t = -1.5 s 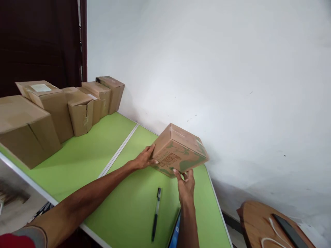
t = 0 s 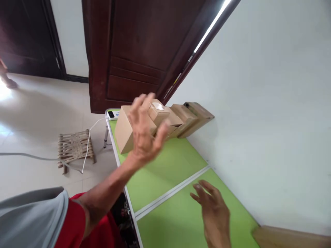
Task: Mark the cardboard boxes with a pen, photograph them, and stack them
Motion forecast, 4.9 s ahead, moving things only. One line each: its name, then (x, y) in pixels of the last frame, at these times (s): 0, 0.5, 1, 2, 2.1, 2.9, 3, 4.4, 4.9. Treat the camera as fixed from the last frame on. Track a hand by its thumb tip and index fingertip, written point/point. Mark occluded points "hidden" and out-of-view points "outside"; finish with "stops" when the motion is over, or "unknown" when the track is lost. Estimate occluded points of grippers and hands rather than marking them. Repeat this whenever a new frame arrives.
plain cardboard box with corner hole: (125, 131) (154, 151) (212, 226) outside outside (228, 244) (225, 244) outside outside
left hand: (169, 121)/(155, 98) (144, 129)/(146, 137) (194, 183)/(209, 177) (212, 198)/(206, 187) (215, 196)/(206, 194) (218, 180)/(206, 196) (225, 186)/(212, 200) (228, 240)/(233, 233) outside/(235, 235)
right hand: (198, 184)/(199, 182) (147, 168)/(164, 157) outside/(222, 228) outside unknown

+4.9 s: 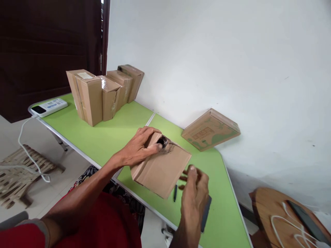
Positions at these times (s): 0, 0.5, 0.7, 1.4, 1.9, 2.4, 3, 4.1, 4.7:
plain cardboard box with corner hole: (161, 167) (154, 161) (156, 163) (152, 167) (154, 163) (158, 162) (156, 162) (139, 161) (140, 163)
black and clear pen: (175, 192) (190, 175) (215, 185) (193, 171) (212, 166) hidden hidden hidden hidden
smartphone: (206, 212) (206, 212) (206, 212) (206, 212) (206, 212) (206, 212) (195, 203) hidden hidden
left hand: (161, 145)/(162, 138) (154, 140)/(155, 134) (156, 147)/(156, 132) (156, 160)/(158, 127) (156, 161)/(156, 129) stops
right hand: (186, 165)/(186, 169) (186, 176)/(187, 185) (197, 165)/(197, 167) (164, 154)/(168, 152) (187, 146)/(189, 148) (174, 180)/(172, 184) (187, 193)/(207, 216) (151, 172)/(165, 153) (154, 174)/(165, 156)

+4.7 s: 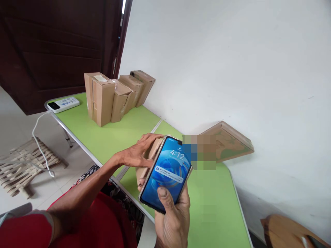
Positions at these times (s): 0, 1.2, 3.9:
plain cardboard box with corner hole: (147, 169) (165, 172) (228, 150)
smartphone: (167, 175) (190, 211) hidden
left hand: (162, 169)/(167, 138) (161, 166)/(164, 136) (95, 84)/(72, 73)
right hand: (162, 183)/(173, 165) (194, 210)/(198, 216) (179, 153)/(186, 152)

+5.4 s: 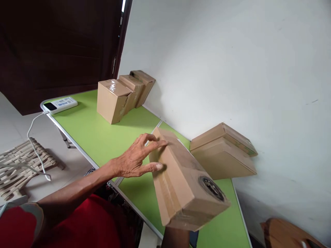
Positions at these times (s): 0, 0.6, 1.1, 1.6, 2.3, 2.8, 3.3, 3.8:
tall cardboard box with white label: (186, 183) (189, 153) (177, 169) (165, 185) (159, 186) (152, 184) (151, 185) (150, 186)
black and clear pen: hidden hidden hidden hidden hidden hidden (177, 188) (214, 200)
left hand: (163, 168)/(168, 143) (163, 154)/(159, 144) (177, 171)/(175, 149) (179, 178)/(177, 136) (175, 161)/(175, 142) (162, 162)/(155, 128) unknown

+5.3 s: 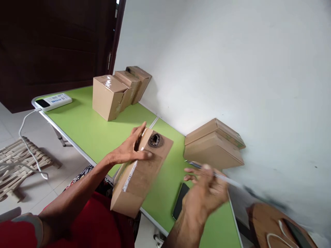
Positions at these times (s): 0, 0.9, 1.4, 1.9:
tall cardboard box with white label: (141, 174) (143, 159) (147, 160) (140, 161)
black and clear pen: (235, 185) (160, 180) stops
smartphone: (180, 200) (183, 203) (189, 205) (170, 168)
left hand: (152, 157)/(146, 122) (153, 152)/(147, 116) (153, 164)/(147, 124) (153, 163)/(149, 126)
right hand: (198, 163)/(195, 167) (175, 195)/(193, 215) (187, 199)/(183, 197) (166, 176)/(170, 155)

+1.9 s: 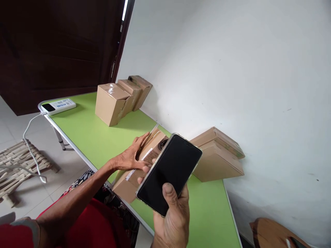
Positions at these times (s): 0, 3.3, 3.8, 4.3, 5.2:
tall cardboard box with white label: (140, 167) (231, 180) (232, 175) (227, 175) (227, 175)
small cardboard box with clear tape: (112, 103) (112, 103) (112, 103) (112, 103) (138, 133)
smartphone: (170, 174) (171, 191) stops
left hand: (153, 169)/(150, 132) (230, 168)/(218, 165) (223, 175)/(206, 169) (138, 122)/(129, 112) (125, 130)/(124, 121)
right hand: (165, 182)/(169, 162) (204, 183)/(195, 186) (198, 177)/(202, 187) (196, 192)/(197, 192) (150, 145)/(149, 138)

